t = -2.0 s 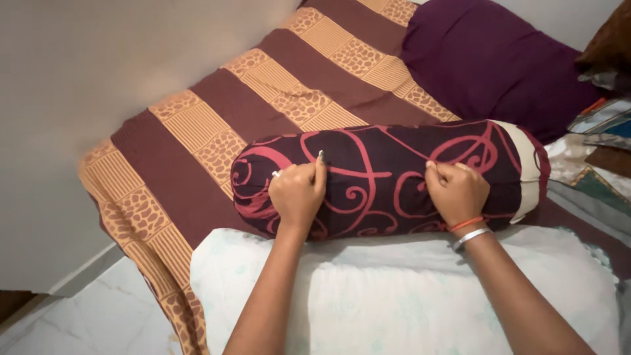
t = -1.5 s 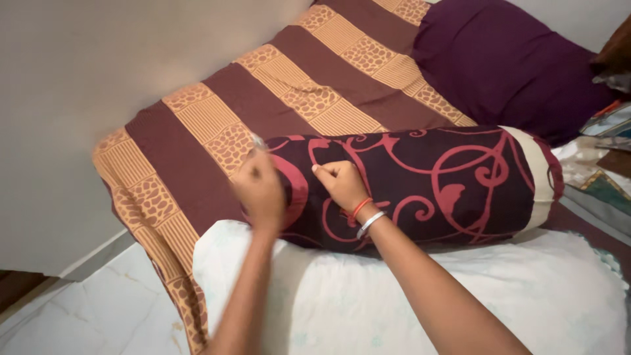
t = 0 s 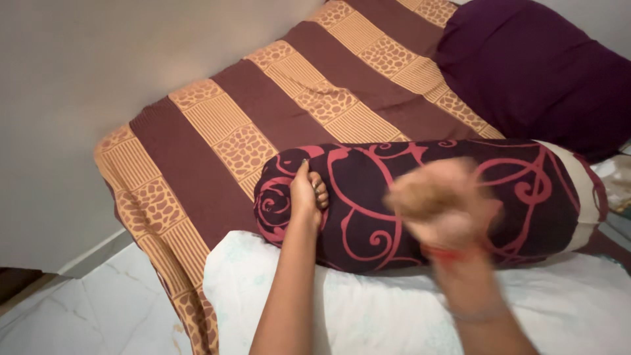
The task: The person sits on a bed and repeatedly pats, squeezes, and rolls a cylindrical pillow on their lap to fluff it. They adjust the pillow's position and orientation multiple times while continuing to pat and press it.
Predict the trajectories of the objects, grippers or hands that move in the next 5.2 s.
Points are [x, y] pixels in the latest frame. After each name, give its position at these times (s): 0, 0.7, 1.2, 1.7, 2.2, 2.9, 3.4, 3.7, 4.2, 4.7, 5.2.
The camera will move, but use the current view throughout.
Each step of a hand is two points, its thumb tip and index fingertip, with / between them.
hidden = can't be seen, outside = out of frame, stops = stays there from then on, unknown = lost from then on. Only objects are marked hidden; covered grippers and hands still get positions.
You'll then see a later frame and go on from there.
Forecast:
dark bolster pillow with pink swirls: [429, 205] [423, 207] [418, 206] [419, 206] [407, 201] [401, 206] [406, 203] [413, 205] [417, 207] [416, 202] [425, 208]
left hand: [303, 160]/[308, 184] [304, 160]/[311, 182] [302, 160]/[310, 181] [401, 148]/[394, 183] [445, 182]/[437, 198] [446, 183]/[436, 201] [448, 183]/[438, 200] [447, 183]/[437, 199] [447, 185]/[437, 200] [400, 169]/[408, 203] [362, 174]/[370, 213]
right hand: [451, 178]/[450, 209] [417, 184]/[430, 211] [487, 178]/[503, 206] [447, 189]/[462, 209] [493, 176]/[509, 193] [531, 163]/[544, 184] [582, 156]/[588, 184] outside [493, 155]/[506, 176] [427, 182]/[438, 199] [451, 166]/[465, 192]

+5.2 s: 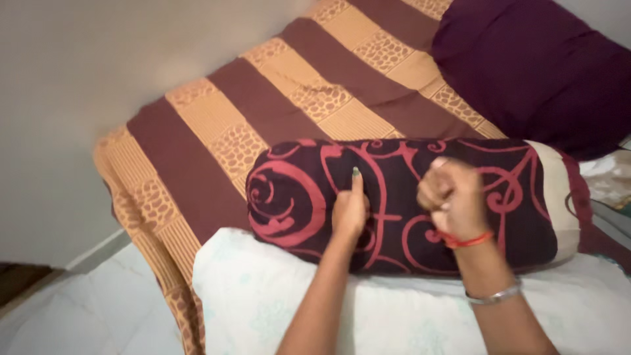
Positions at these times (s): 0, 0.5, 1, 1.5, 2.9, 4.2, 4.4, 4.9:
dark bolster pillow with pink swirls: [417, 206] [420, 214] [416, 210] [412, 204] [411, 210] [403, 204] [397, 209] [402, 207]
left hand: [355, 172]/[363, 212] [284, 157]/[307, 195] [269, 168]/[289, 200] [218, 197]/[246, 210] [253, 172]/[276, 184] [383, 158]/[373, 176] [379, 159]/[370, 174] [374, 153]/[347, 152]
right hand: [442, 164]/[455, 191] [365, 198]/[381, 214] [338, 176]/[357, 201] [331, 139]/[353, 165] [419, 61]/[432, 108] outside [571, 168]/[569, 192] [463, 150]/[474, 137]

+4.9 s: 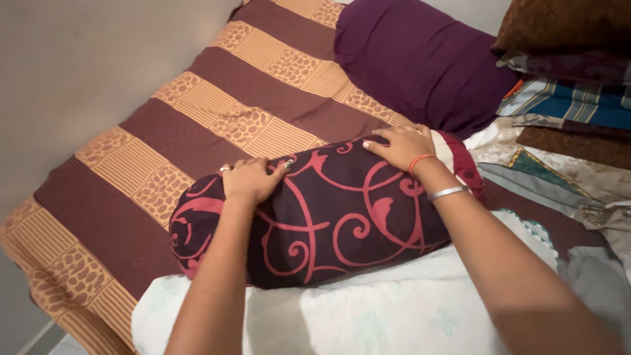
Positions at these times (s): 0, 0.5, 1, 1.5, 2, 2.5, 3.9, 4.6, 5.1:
dark bolster pillow with pink swirls: [327, 209] [330, 206] [335, 188] [325, 203] [328, 203] [326, 203] [336, 203] stops
left hand: [288, 164]/[266, 169] [271, 163]/[265, 169] [266, 183]/[270, 183] [279, 206]/[268, 214] [367, 150]/[351, 129] [365, 163]/[351, 142] [366, 171]/[355, 150] [353, 142]/[348, 151] [274, 182]/[269, 196]
right hand: [367, 146]/[376, 133] [387, 135]/[394, 143] [424, 149]/[428, 162] [416, 186]/[427, 194] [409, 196]/[419, 193] [431, 147]/[432, 182] [437, 133]/[435, 152] [374, 168]/[380, 190] [370, 167]/[376, 191]

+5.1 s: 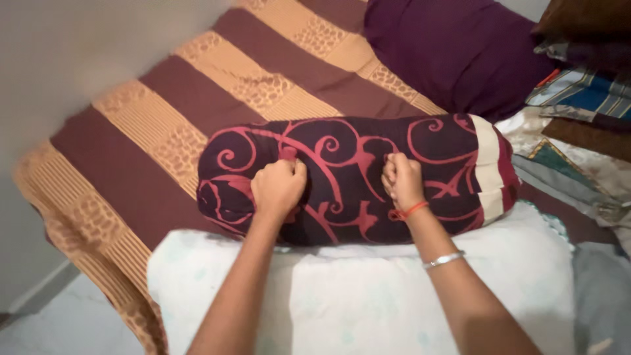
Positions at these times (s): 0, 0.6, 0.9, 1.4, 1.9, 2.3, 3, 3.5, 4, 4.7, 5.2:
left hand: [302, 154]/[294, 168] [235, 133]/[236, 154] outside/[145, 27] [251, 68]/[256, 99] [330, 131]/[328, 147] [333, 136]/[334, 151] [336, 139]/[335, 153] [335, 137]/[334, 153] [334, 138]/[333, 154] [335, 136]/[333, 152] [319, 43]/[302, 84]
right hand: [395, 149]/[398, 173] [399, 153]/[403, 177] [397, 155]/[401, 179] [399, 153]/[402, 176] [401, 148]/[403, 175] [433, 108]/[425, 133] [406, 135]/[408, 160] [541, 91]/[531, 127] [626, 63]/[607, 103] [411, 129]/[417, 158] [392, 144]/[398, 166]

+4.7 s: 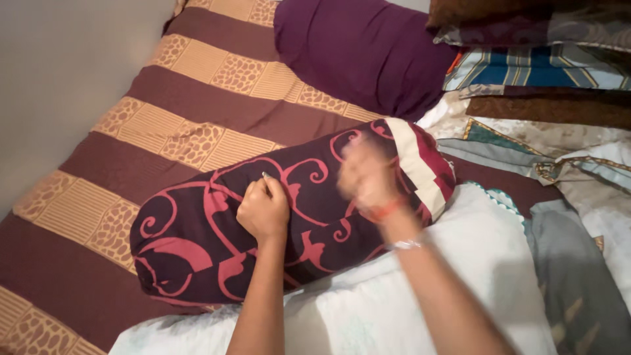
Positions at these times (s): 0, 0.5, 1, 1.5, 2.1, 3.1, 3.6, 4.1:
dark bolster pillow with pink swirls: [293, 215] [297, 217] [305, 212] [312, 215] [301, 213] [300, 217] [295, 222] [295, 223]
left hand: [267, 176]/[270, 192] [201, 102]/[196, 146] [208, 136]/[224, 155] [172, 202]/[182, 227] [128, 196]/[138, 216] [254, 148]/[268, 192] [289, 180]/[306, 208] [283, 160]/[281, 171]
right hand: [339, 152]/[352, 179] [328, 168]/[339, 188] [327, 163]/[336, 184] [328, 161]/[338, 184] [328, 159]/[337, 183] [330, 169]/[341, 194] [402, 121]/[401, 142] [348, 137]/[358, 136]

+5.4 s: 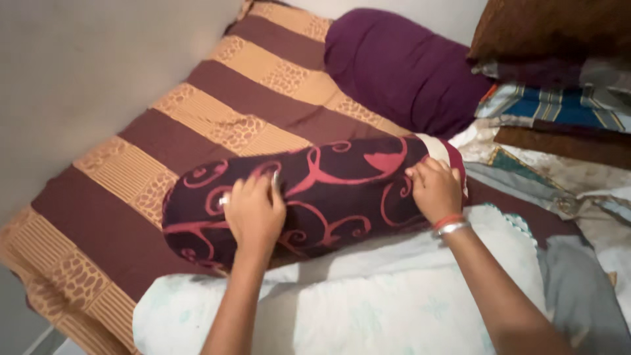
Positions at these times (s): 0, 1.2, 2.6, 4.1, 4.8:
left hand: [275, 181]/[270, 183] [329, 167]/[313, 151] [311, 166]/[314, 181] [18, 118]/[99, 156] [278, 139]/[302, 172]
right hand: [410, 170]/[414, 178] [376, 150]/[379, 169] [336, 172]/[341, 188] stops

